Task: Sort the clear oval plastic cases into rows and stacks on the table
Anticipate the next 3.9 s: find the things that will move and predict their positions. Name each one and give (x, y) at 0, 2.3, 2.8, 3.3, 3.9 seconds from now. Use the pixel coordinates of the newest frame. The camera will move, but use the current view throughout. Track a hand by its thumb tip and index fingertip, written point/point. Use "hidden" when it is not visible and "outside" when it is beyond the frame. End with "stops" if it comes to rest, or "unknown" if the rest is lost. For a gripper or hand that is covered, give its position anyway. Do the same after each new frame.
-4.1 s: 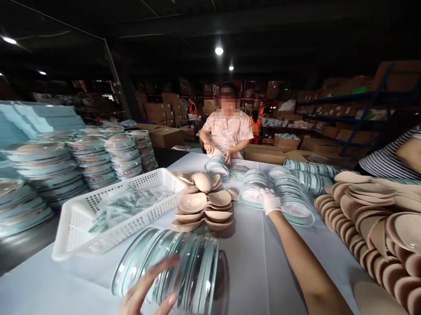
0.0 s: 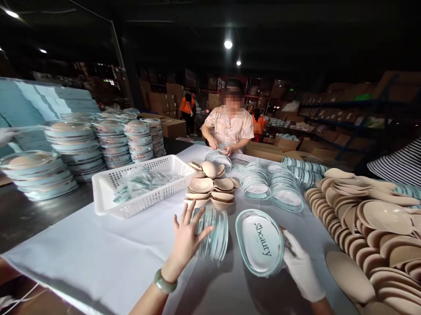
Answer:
clear oval plastic case with teal rim: (259, 242) (259, 257) (256, 272) (251, 264) (221, 225)
right hand: (280, 242)/(280, 230) (275, 288)/(265, 286) (277, 244)/(270, 231) (273, 244)/(272, 244) (242, 209)/(248, 195)

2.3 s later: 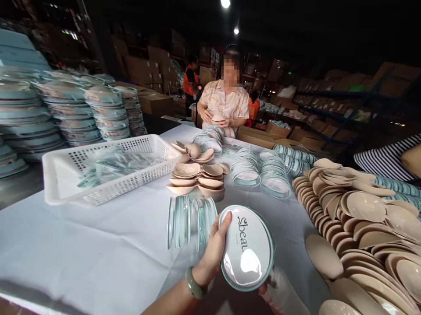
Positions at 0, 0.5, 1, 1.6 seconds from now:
clear oval plastic case with teal rim: (247, 248) (243, 267) (238, 255) (208, 215)
right hand: (261, 280)/(250, 274) (268, 237)/(261, 222) (262, 235)/(260, 234) (232, 197)/(239, 183)

